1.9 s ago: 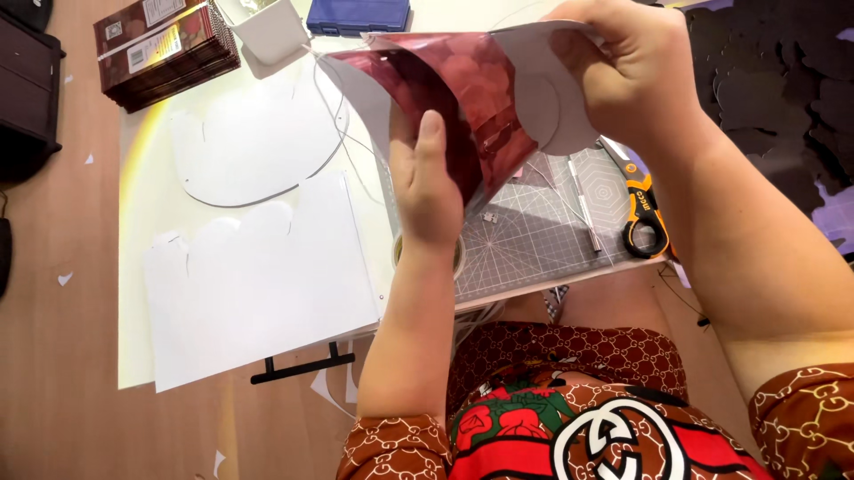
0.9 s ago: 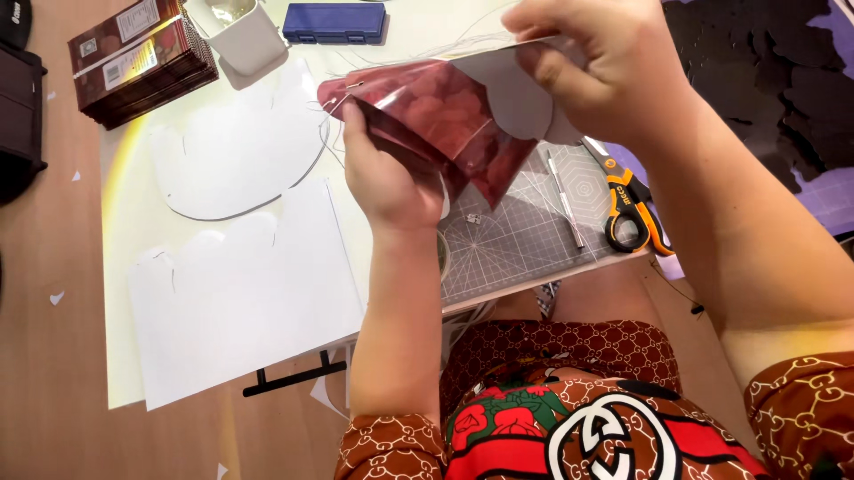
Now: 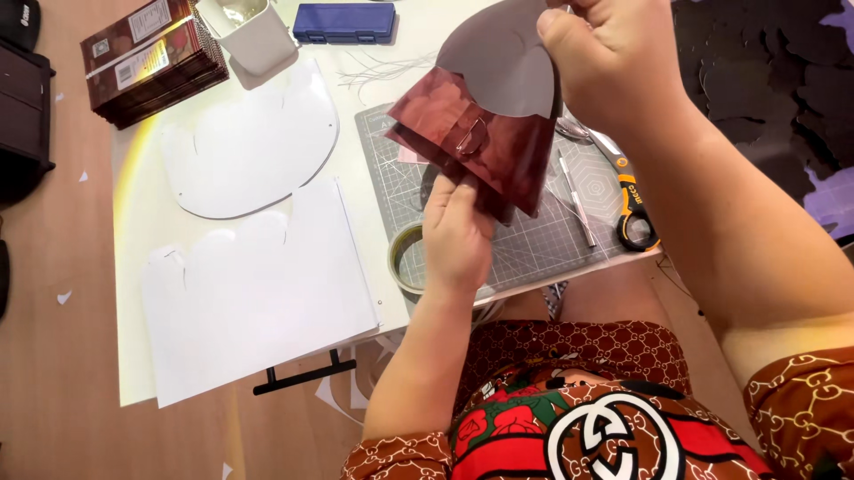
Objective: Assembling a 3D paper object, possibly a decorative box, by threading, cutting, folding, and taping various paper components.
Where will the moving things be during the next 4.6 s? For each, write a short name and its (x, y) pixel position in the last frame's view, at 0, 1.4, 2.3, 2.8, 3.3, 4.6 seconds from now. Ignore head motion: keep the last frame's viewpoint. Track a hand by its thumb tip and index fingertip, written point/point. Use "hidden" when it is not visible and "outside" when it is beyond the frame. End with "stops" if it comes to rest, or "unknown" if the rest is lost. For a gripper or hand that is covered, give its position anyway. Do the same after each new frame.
glossy dark red paper party hat: (491, 107) (494, 98) (490, 94) (508, 112) (502, 132) (440, 52)
glossy dark red paper party hat: (460, 171) (457, 158) (449, 152) (449, 148) (450, 182) (414, 107)
left hand: (470, 184)/(483, 165) (531, 165)/(484, 146) (515, 172)/(495, 155) (495, 185)/(498, 163) (433, 158)/(464, 133) (401, 67)/(421, 35)
right hand: (552, 23)/(582, 43) (580, 47)/outside (580, 52)/(620, 56) (580, 32)/(536, 15) (563, 52)/(532, 37) (579, 74)/(559, 77)

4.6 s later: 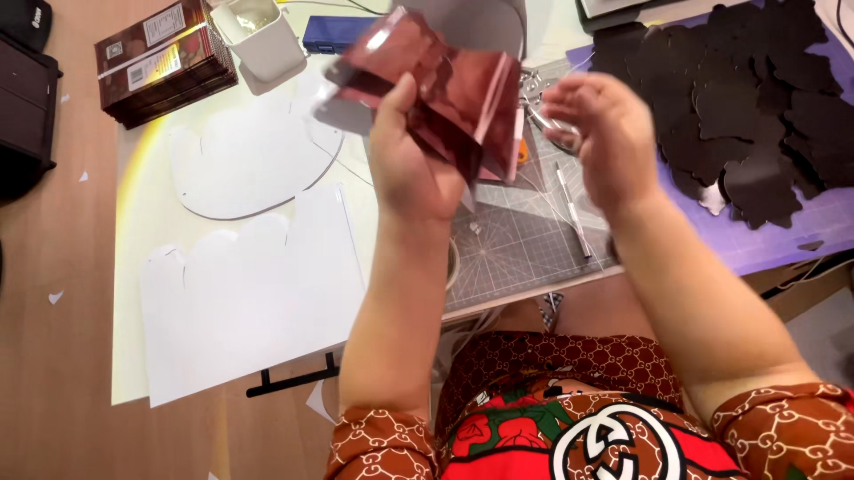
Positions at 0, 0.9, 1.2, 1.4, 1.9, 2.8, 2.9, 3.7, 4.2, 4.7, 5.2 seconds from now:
glossy dark red paper party hat: (447, 67) outside outside outside outside outside outside outside outside outside outside
glossy dark red paper party hat: (420, 117) outside outside hidden hidden hidden hidden hidden hidden hidden hidden
left hand: (409, 79)/(430, 51) outside outside (353, 6)/outside (348, 35)/(345, 27) outside/(370, 1) outside/(372, 3) (361, 13)/(374, 24) (369, 30)/(378, 34) (383, 27)/(395, 30) (353, 0)/(371, 7)
right hand: (579, 92)/(559, 94) (479, 265)/(478, 237) (474, 266)/(478, 240) (475, 267)/(478, 237) (475, 263)/(478, 236) stops

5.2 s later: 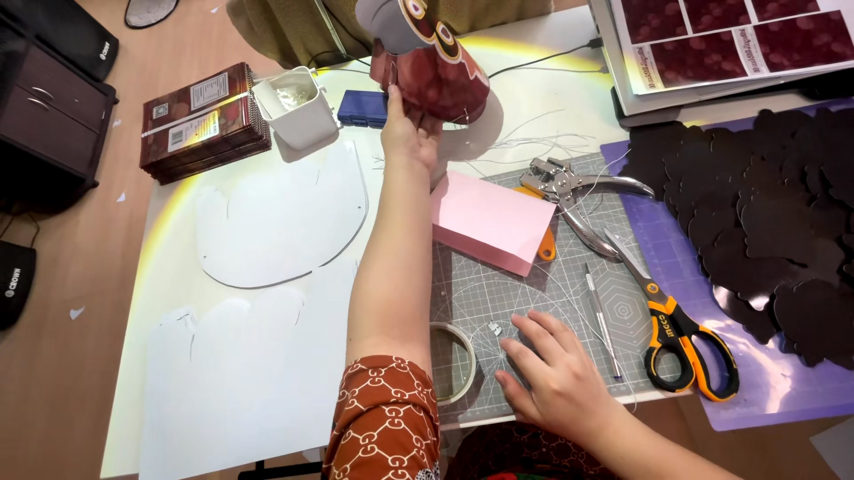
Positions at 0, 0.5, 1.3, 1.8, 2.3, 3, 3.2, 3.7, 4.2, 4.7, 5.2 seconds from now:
glossy dark red paper party hat: (427, 60) (428, 60) (425, 85) (426, 83) (430, 81) (427, 40) (431, 38) (441, 40) outside outside (450, 15)
glossy dark red paper party hat: hidden hidden hidden hidden hidden (416, 88) (426, 91) (461, 107) (450, 96) (440, 97) (446, 109)
left hand: (392, 86)/(409, 88) (398, 93)/(411, 88) (391, 119)/(402, 118) (393, 116)/(398, 114) (397, 116)/(398, 111) (414, 86)/(408, 87) (424, 85)/(417, 86) (440, 102)/(437, 87) (429, 111)/(404, 83) (405, 120)/(394, 100) (434, 101)/(415, 87)
right hand: (498, 372)/(505, 345) (499, 370)/(505, 344) (500, 369)/(506, 345) (501, 368)/(507, 344) (502, 368)/(509, 343) (505, 166)/(506, 144) (469, 41)/(487, 2) outside outside outside outside

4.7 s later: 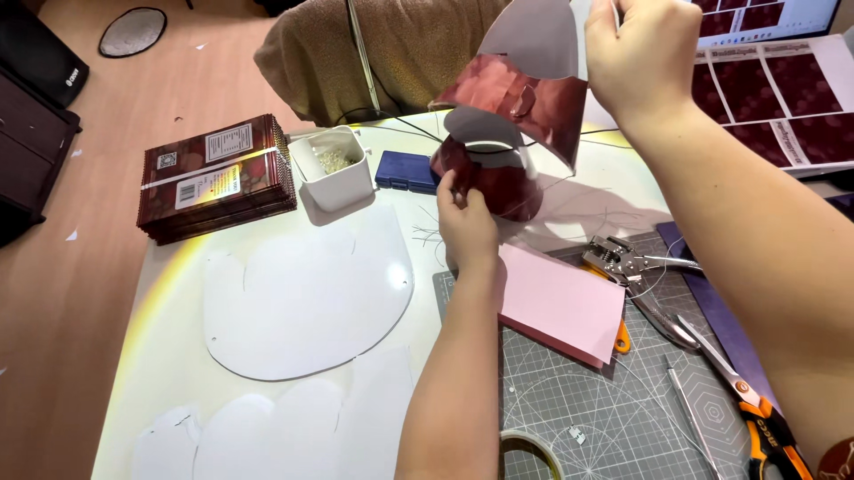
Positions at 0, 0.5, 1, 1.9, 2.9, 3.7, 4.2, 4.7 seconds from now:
glossy dark red paper party hat: (526, 80) (529, 95) (522, 99) (552, 103) (563, 140) (516, 206) (493, 114) (503, 135)
glossy dark red paper party hat: (490, 167) (495, 179) (495, 179) (495, 179) (495, 179) (492, 230) hidden hidden
left hand: (470, 194)/(453, 171) (517, 181)/(487, 162) (438, 155)/(425, 128) (472, 128)/(494, 101) (459, 172)/(493, 130) (462, 263)/(453, 212) (462, 222)/(445, 198) (480, 186)/(477, 180)
right hand: (610, 4)/(639, 46) (601, 17)/(616, 56) (591, 26)/(600, 65) (558, 127)/(585, 106) (554, 223)/(607, 115) (542, 213)/(576, 148) (534, 64)/(546, 82) (504, 131)/(502, 106)

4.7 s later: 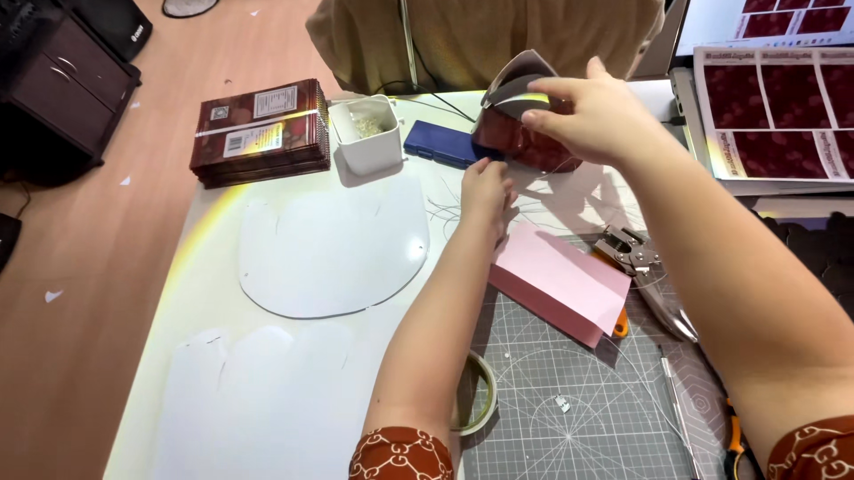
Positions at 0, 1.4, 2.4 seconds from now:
glossy dark red paper party hat: (527, 117) (489, 133) (510, 93)
left hand: (502, 166)/(500, 161) (461, 164)/(469, 154) (496, 145)/(491, 131)
right hand: (527, 112)/(530, 89) (507, 136)/(505, 102) (575, 93)/(557, 79)

